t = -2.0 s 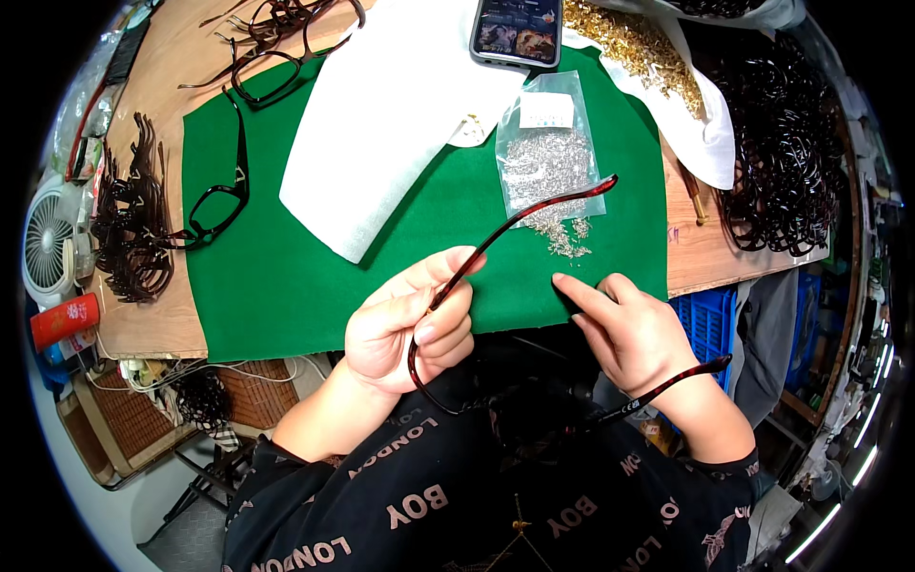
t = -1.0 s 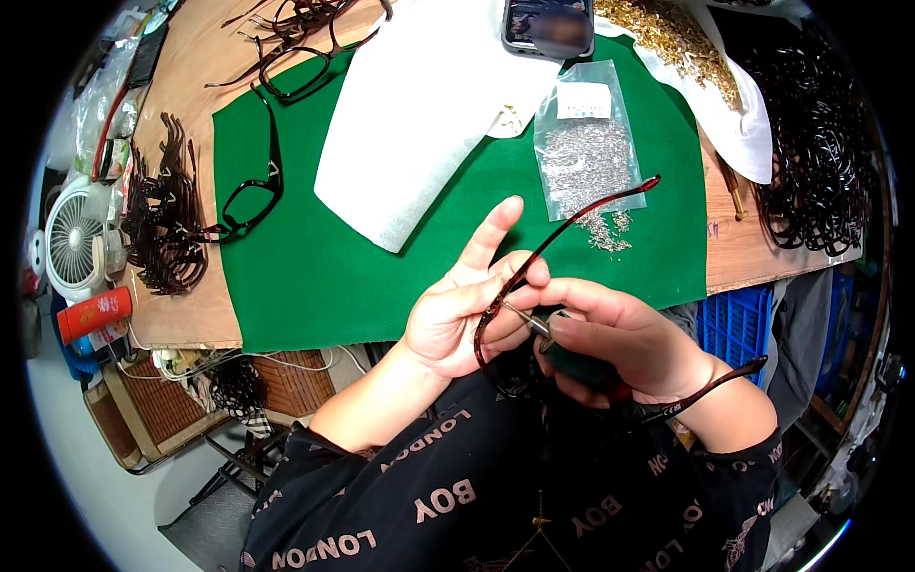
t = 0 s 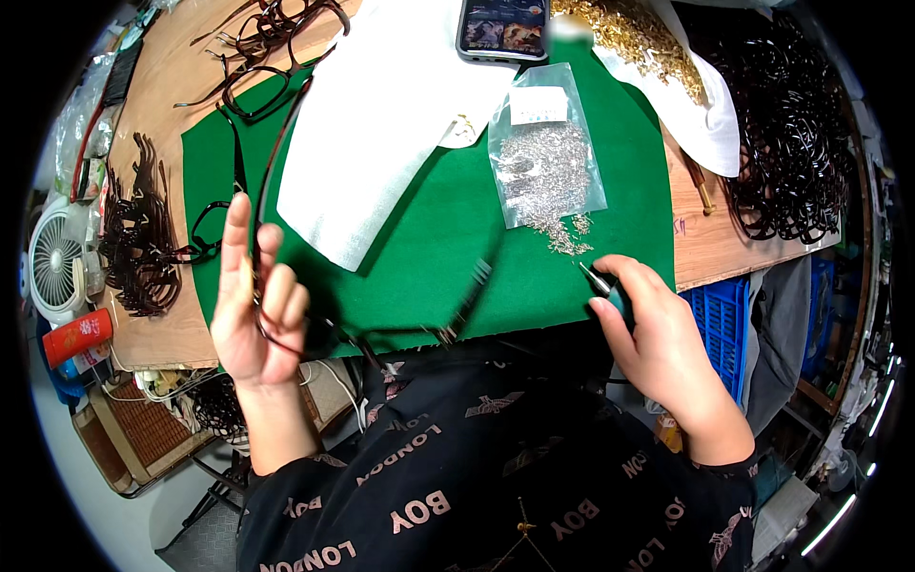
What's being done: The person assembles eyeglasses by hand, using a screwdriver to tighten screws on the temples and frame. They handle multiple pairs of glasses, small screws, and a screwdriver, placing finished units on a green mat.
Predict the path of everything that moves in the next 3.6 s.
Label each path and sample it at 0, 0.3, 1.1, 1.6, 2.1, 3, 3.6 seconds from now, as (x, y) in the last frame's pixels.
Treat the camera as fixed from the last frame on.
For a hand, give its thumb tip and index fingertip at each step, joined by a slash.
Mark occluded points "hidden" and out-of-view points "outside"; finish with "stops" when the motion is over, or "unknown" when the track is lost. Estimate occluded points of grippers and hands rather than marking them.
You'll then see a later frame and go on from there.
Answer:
green and red electric screwdriver: (609, 293) (597, 294) (569, 360) (529, 361) (560, 383) (567, 311) hidden
tortoiseshell eyeglass frame: (350, 326) (345, 238) (503, 374) (525, 391) (532, 399) (327, 288) (213, 210)
tortoiseshell eyeglass frame: (262, 92) (262, 92) (262, 92) (262, 92) (262, 92) (262, 74) (220, 377)
left hand: (233, 267)/(240, 195) (420, 296)/(408, 233) (401, 270)/(443, 289) (438, 269)/(485, 272) (439, 342)/(480, 346) (247, 113)/(214, 80) (106, 248)/(121, 181)
right hand: (603, 302)/(609, 264) (592, 308)/(592, 268) (553, 351)/(515, 320) (503, 325)/(467, 307) (543, 359)/(504, 342) (557, 291)/(530, 268) (603, 315)/(591, 269)

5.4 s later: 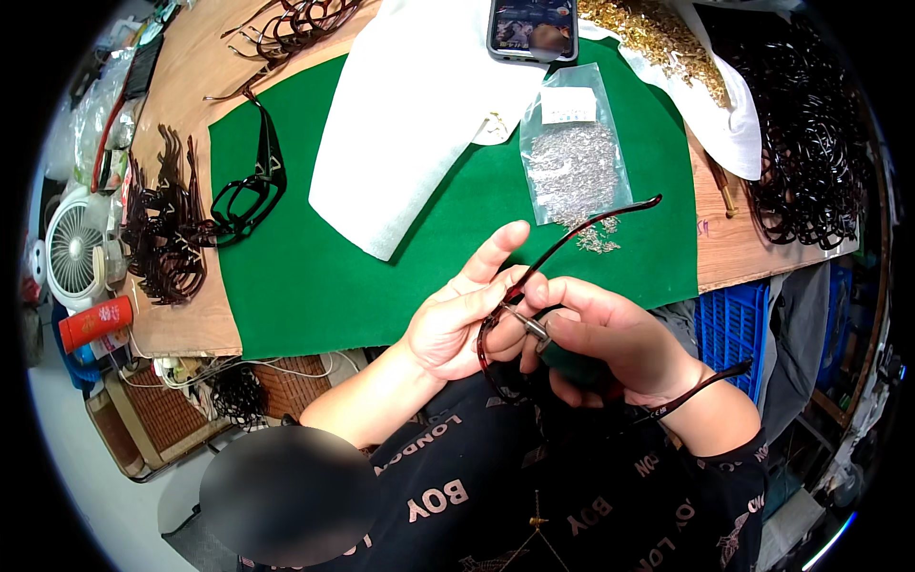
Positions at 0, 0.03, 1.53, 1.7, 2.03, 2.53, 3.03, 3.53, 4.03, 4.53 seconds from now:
green and red electric screwdriver: (572, 360) (573, 360) (619, 293) (626, 291) (639, 288) (572, 366) (566, 366) (627, 290) (619, 299) (613, 294)
tortoiseshell eyeglass frame: (558, 396) (558, 396) (450, 405) (502, 410) (538, 414) (540, 402) (547, 404) (355, 473) (230, 197) (240, 227)
bunch of tortoiseshell eyeglass frames: (297, 26) (297, 26) (297, 26) (297, 26) (297, 26) (297, 26) (297, 26) (297, 26) (297, 26) outside
left hand: (487, 286)/(519, 217) (487, 284)/(521, 218) (302, 457)/(318, 432) (329, 415)/(400, 374) (415, 324)/(502, 284) (464, 282)/(523, 254) (465, 289)/(538, 269) (390, 490)/(376, 435) (279, 212)/(274, 195) outside
right hand: (547, 318)/(525, 319) (546, 317)/(525, 318) (621, 312)/(615, 261) (619, 314)/(607, 268) (620, 306)/(605, 267) (546, 341)/(504, 315) (544, 321)/(507, 327) (625, 249)/(595, 243) (615, 263)/(586, 253) (608, 264)/(584, 252)

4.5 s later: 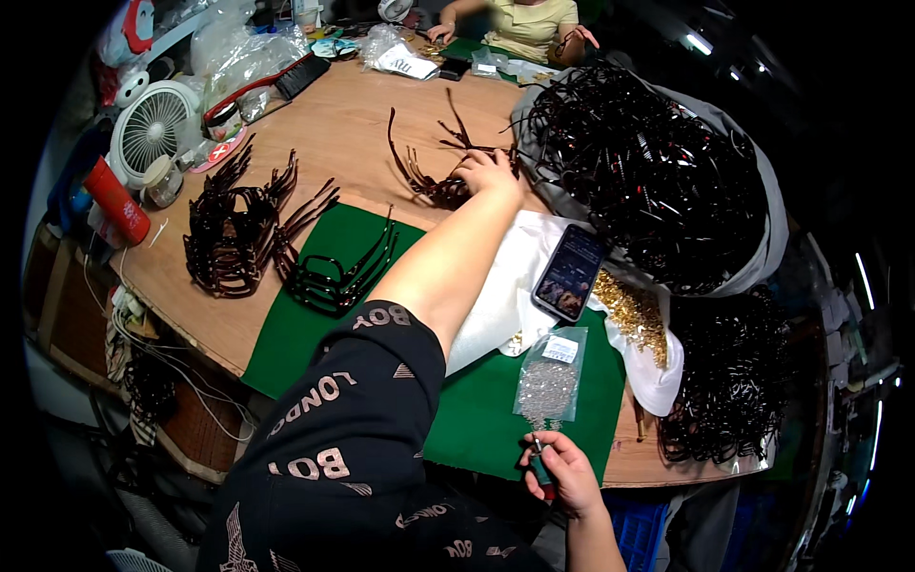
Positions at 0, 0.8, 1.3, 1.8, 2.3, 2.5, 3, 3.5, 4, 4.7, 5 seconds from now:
green and red electric screwdriver: (542, 469) (568, 472) (550, 465) (542, 477) (531, 491) (530, 482) (508, 487) (509, 492) (549, 464) (544, 462) (522, 492)
bunch of tortoiseshell eyeglass frames: (455, 172) (482, 300) (471, 281) stops
tortoiseshell eyeglass frame: hidden (481, 323) (341, 430) (314, 398) (401, 434) (437, 479) (484, 513) (484, 515) (420, 437) (420, 381) (470, 493)
left hand: (515, 189)/(489, 147) (447, 282)/(480, 277) (304, 317)/(316, 259) (257, 329)/(274, 296) (398, 351)/(438, 350) (437, 391)/(488, 362) (469, 424)/(503, 392) (472, 431)/(508, 405) (381, 356)/(409, 322) (401, 463)/(416, 404) (452, 412)/(490, 422)
right hand: (546, 448)/(531, 439) (558, 474)/(562, 450) (543, 472)/(553, 448) (543, 477)/(544, 450) (535, 471)/(508, 448) (539, 464)/(508, 439) (505, 457)/(479, 448) (503, 462)/(482, 457) (545, 472)/(552, 446) (544, 471)/(543, 447) (517, 480)/(497, 454)

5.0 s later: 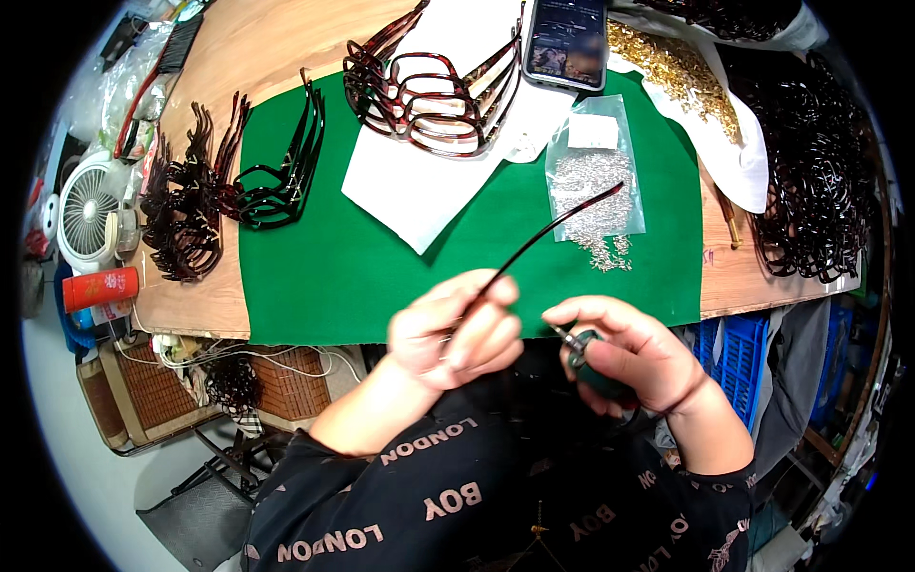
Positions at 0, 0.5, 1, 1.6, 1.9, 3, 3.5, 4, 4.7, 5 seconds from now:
green and red electric screwdriver: (595, 369) (569, 376) (585, 387) (616, 324) (631, 319) hidden hidden hidden hidden hidden
tortoiseshell eyeglass frame: (522, 389) (560, 407) (575, 394) (273, 202) (273, 206) (278, 221) stops
tortoiseshell eyeglass frame: hidden hidden hidden hidden hidden (199, 291) (319, 329) (557, 397) stops
left hand: (455, 284)/(514, 282) (493, 286)/(547, 286) (525, 335)/(567, 334) (280, 198)/(269, 184) (356, 96)/(341, 73) (126, 262)/(115, 203) (149, 365)/(102, 244) (480, 296)/(542, 288) (487, 289)/(542, 285) (485, 291)/(541, 286)
right hand: (584, 353)/(548, 317) (546, 333)/(516, 325) (578, 369)/(544, 352) (614, 293)/(590, 277) (627, 323)/(618, 287) (613, 330)/(606, 290) (612, 327)/(606, 289) (624, 326)/(616, 290) (622, 335)/(617, 294) (622, 331)/(615, 286)

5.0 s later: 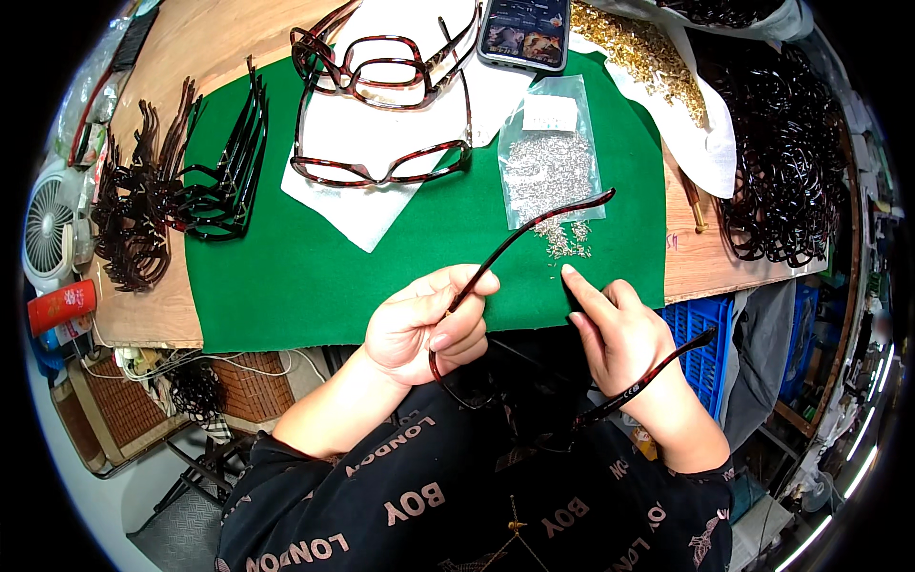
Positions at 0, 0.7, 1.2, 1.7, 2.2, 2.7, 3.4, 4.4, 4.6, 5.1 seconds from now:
green and red electric screwdriver: hidden (543, 375) (536, 376) (580, 324) hidden hidden (538, 373) (578, 300) (585, 304) (588, 302)
tortoiseshell eyeglass frame: (515, 396) (517, 405) (517, 405) (465, 399) (351, 284) (322, 378) (524, 409) (191, 306) hidden hidden
stack of dark eyeglass frames: (220, 190) (220, 190) (220, 190) (220, 190) (220, 190) (220, 190) (220, 190) (220, 190) (213, 164) (149, 82)
left hand: (436, 287)/(496, 280) (443, 291)/(504, 278) (444, 297)/(507, 286) (354, 289)/(428, 258) (414, 309)/(396, 255) (158, 435)/(124, 295) (453, 281)/(506, 277) (221, 265)/(206, 249) (259, 204)/(204, 137) (121, 108)/(124, 73)
right hand: (583, 320)/(575, 274) (519, 352)/(478, 320) (509, 341)/(477, 327) (562, 331)/(557, 287) (567, 325)/(560, 283) (573, 330)/(565, 286) (513, 336)/(478, 322) (577, 263)/(548, 251) (586, 264)/(555, 251) (589, 264)/(563, 248)

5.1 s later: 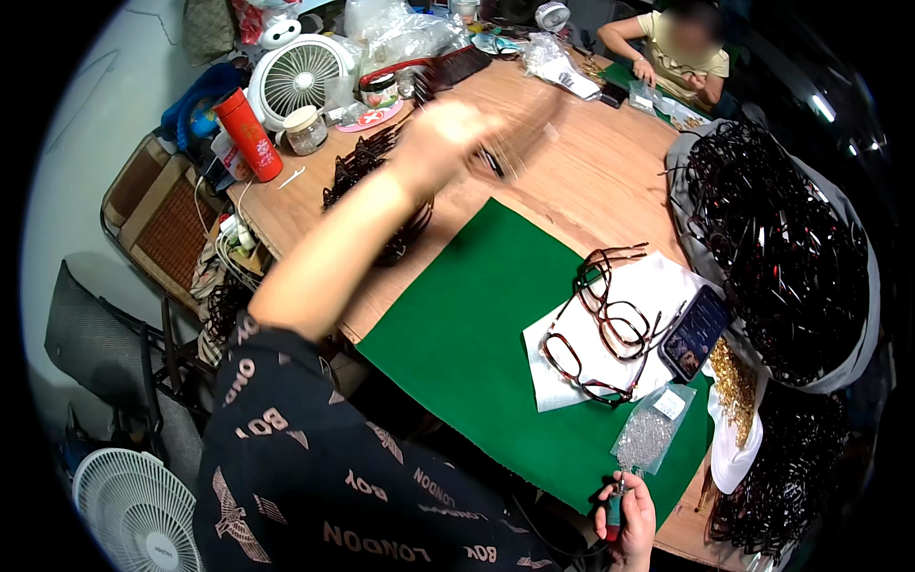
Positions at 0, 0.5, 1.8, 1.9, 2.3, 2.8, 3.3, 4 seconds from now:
green and red electric screwdriver: (615, 512) (612, 512) hidden hidden (589, 527) (587, 520) (593, 518) hidden
tortoiseshell eyeglass frame: (588, 369) (588, 369) (585, 511) (583, 515) (562, 532) (561, 534) (569, 521) (519, 381)
left hand: (470, 143)/(501, 130) (537, 304)/(561, 267) (569, 440)/(591, 452) (570, 445)/(590, 456) (573, 455)/(596, 453) (573, 453)/(603, 450) (544, 431)/(576, 431) (520, 423)/(528, 400)
right hand: (632, 490)/(620, 476) (625, 496)/(616, 475) (603, 514)/(614, 486) (603, 514)/(613, 487) (591, 508)/(577, 487) (596, 491)/(576, 480) (590, 516)/(589, 496) (603, 518)/(615, 492)

